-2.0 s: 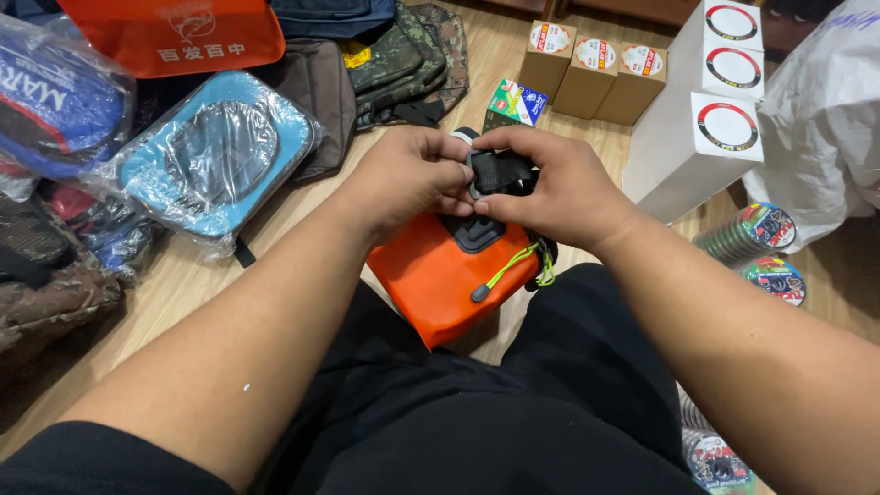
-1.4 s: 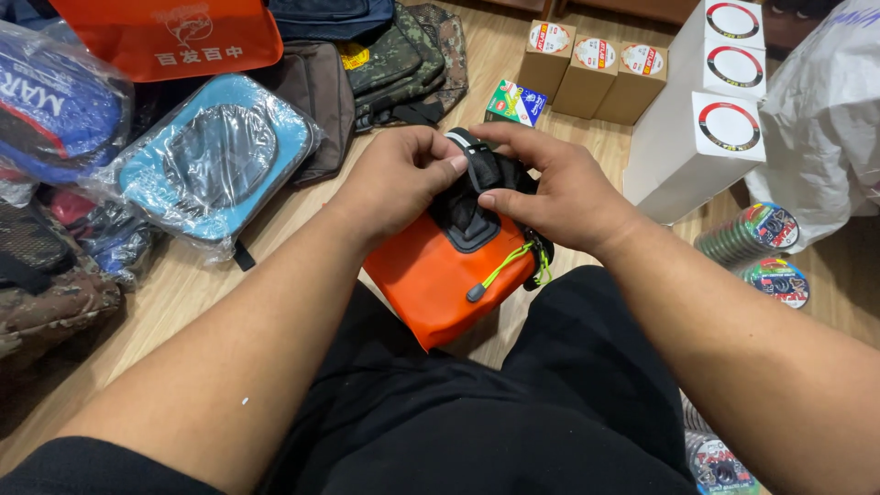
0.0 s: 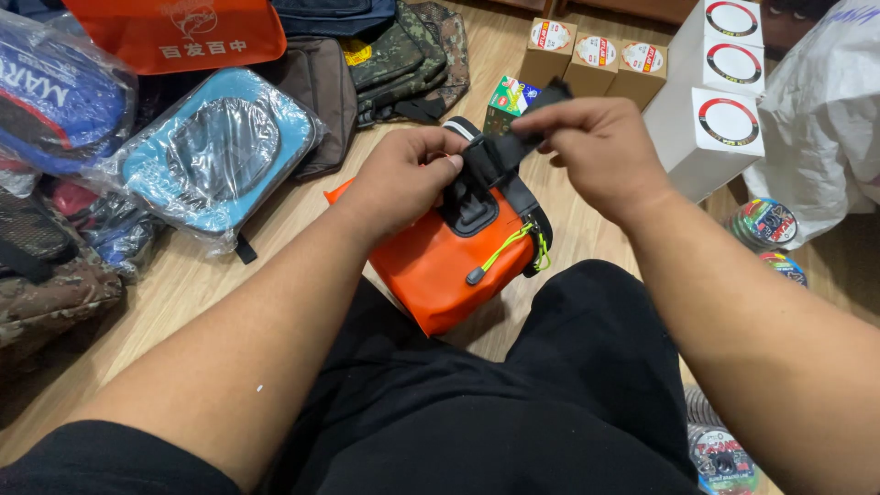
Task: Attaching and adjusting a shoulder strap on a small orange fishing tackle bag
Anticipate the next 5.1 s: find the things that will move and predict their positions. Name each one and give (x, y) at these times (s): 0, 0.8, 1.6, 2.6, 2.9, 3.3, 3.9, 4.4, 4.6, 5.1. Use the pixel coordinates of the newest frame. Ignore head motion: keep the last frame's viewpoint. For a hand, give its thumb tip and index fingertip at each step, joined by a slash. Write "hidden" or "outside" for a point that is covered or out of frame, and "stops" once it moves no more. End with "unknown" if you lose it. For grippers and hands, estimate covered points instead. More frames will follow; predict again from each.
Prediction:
small orange tackle bag: (447, 245) (444, 250) (440, 260) (452, 239) (453, 228) (433, 228) (430, 203) (404, 215) (415, 215) (429, 225)
black shoulder strap: (502, 151) (482, 175) (473, 168) (497, 131) (499, 122) (486, 125) (462, 130) (419, 153) (430, 171) (483, 168)
left hand: (450, 165)/(472, 164) (453, 190)/(450, 199) (432, 189)/(429, 189) (416, 135)/(413, 156) (419, 118)/(416, 138) (375, 124)/(374, 141) (331, 152)/(321, 168) (248, 174)/(239, 195) (295, 186)/(292, 204) (424, 163)/(408, 123)
right hand: (557, 142)/(519, 127) (496, 201)/(493, 146) (523, 186)/(504, 133) (578, 152)/(570, 116) (581, 147)/(596, 113) (586, 146)/(595, 110) (595, 132)/(607, 94) (570, 182)/(578, 149) (550, 179)/(550, 155) (543, 180)/(541, 151)

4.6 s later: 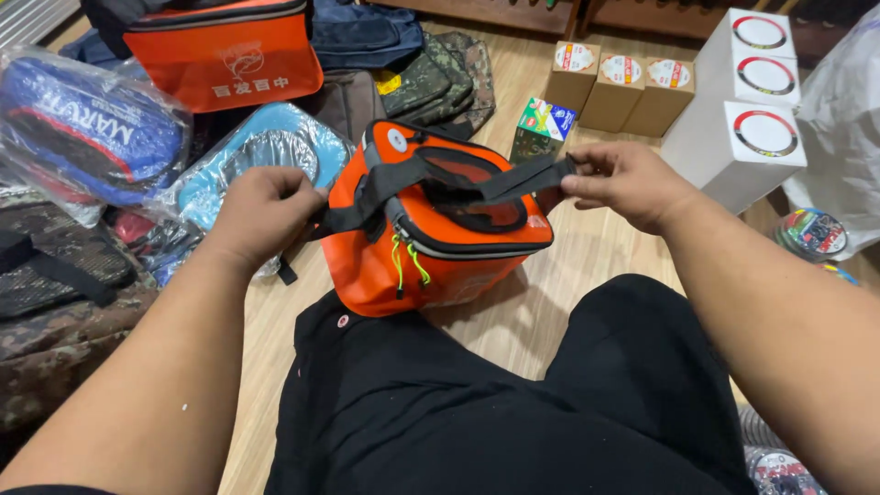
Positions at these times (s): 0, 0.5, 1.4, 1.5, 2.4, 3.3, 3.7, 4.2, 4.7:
small orange tackle bag: (433, 224) (447, 233) (506, 242) (503, 243) (496, 244) (502, 237) stops
black shoulder strap: (447, 182) (498, 176) (491, 157) (485, 162) (490, 171) (483, 219) (466, 216) (542, 182) (559, 187)
left hand: (319, 200)/(316, 217) (440, 173)/(424, 136) (397, 171)/(397, 142) (382, 160)/(380, 143) (374, 176)/(369, 159) (368, 66)/(373, 74) (296, 50)/(299, 59) (526, 158)/(530, 143) (554, 164)/(546, 160)
right hand: (566, 185)/(565, 162) (558, 186)/(556, 157) (584, 188)/(590, 148) (582, 208)/(588, 165) (594, 196)/(596, 163) (598, 217)/(599, 184) (586, 215)/(587, 183) (574, 204)/(581, 168) (578, 203)/(587, 167)

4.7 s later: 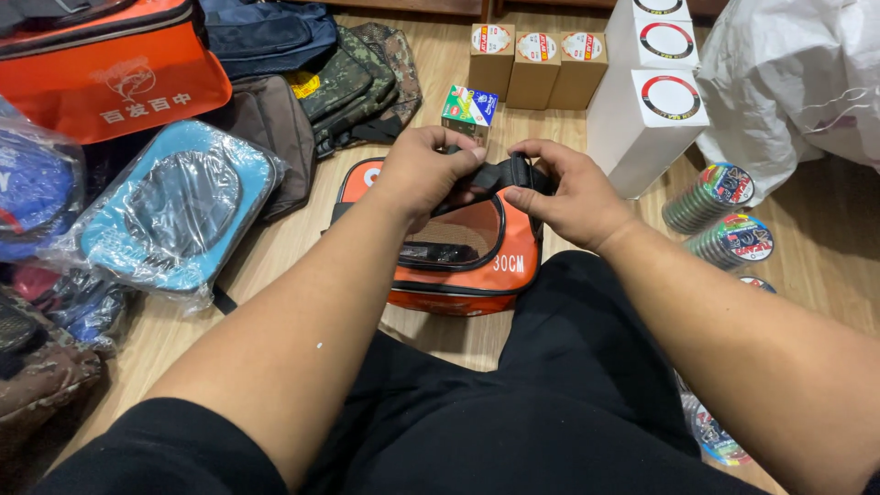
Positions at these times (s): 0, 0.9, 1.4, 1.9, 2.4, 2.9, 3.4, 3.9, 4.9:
black shoulder strap: (490, 177) (505, 171) (501, 178) (501, 180) (502, 165) (499, 173) (497, 174) (493, 179) (506, 200)
left hand: (480, 155)/(473, 151) (494, 152)/(485, 138) (490, 163)/(481, 149) (495, 175)/(497, 155) (481, 167)/(485, 148) (492, 168)/(495, 152) (491, 170)/(498, 153) (508, 172)/(503, 157) (518, 184)/(517, 169)
right hand: (510, 191)/(514, 153) (499, 191)/(510, 154) (490, 195)/(502, 147) (514, 163)/(514, 170) (527, 154)/(535, 137) (512, 174)/(522, 160) (506, 171)/(513, 162) (502, 175)/(521, 181) (510, 185)/(519, 189)

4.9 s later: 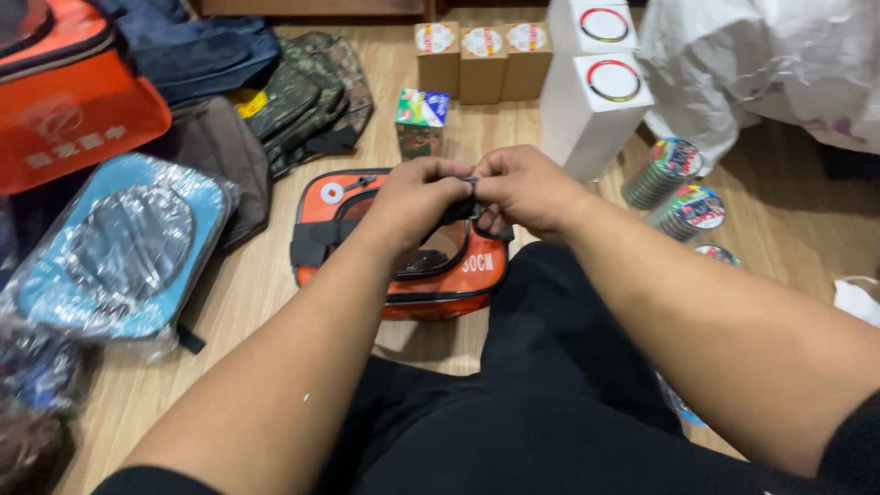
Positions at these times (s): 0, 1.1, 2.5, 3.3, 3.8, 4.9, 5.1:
black shoulder strap: (465, 203) (463, 200) (465, 199) (475, 179) (461, 177) (464, 185) (464, 184)
left hand: (473, 187)/(472, 172) (465, 191)/(456, 180) (491, 231)/(474, 181) (463, 205)/(454, 165) (478, 205)/(478, 166) (459, 182)/(454, 162) (463, 192)/(457, 164)
right hand: (466, 189)/(476, 192) (477, 192)/(470, 181) (489, 188)/(482, 183) (539, 130)/(529, 125) (474, 170)/(476, 148) (469, 178)/(471, 158) (473, 179)/(478, 157)

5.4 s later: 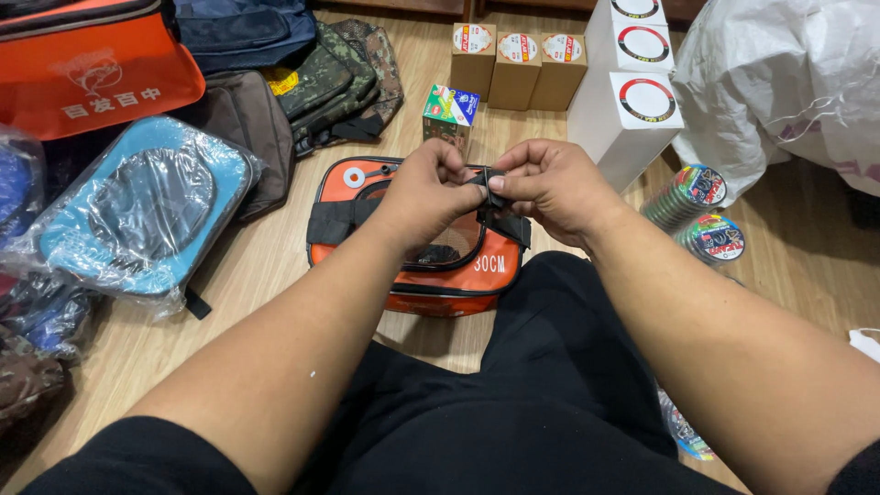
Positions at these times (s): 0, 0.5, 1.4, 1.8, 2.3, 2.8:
small orange tackle bag: (417, 237) (417, 237) (417, 237) (417, 237) (417, 237) (430, 256)
black shoulder strap: (487, 188) (493, 199) (468, 178) (474, 180) (483, 206) (457, 191)
left hand: (479, 191)/(464, 166) (480, 196)/(478, 199) (438, 171)/(436, 181) (437, 179)/(440, 188) (449, 205)/(447, 213) (433, 222)/(407, 189)
right hand: (496, 186)/(504, 166) (492, 194)/(492, 164) (494, 200)/(492, 160) (486, 204)/(487, 160) (495, 246)/(485, 177) (494, 222)/(486, 174)

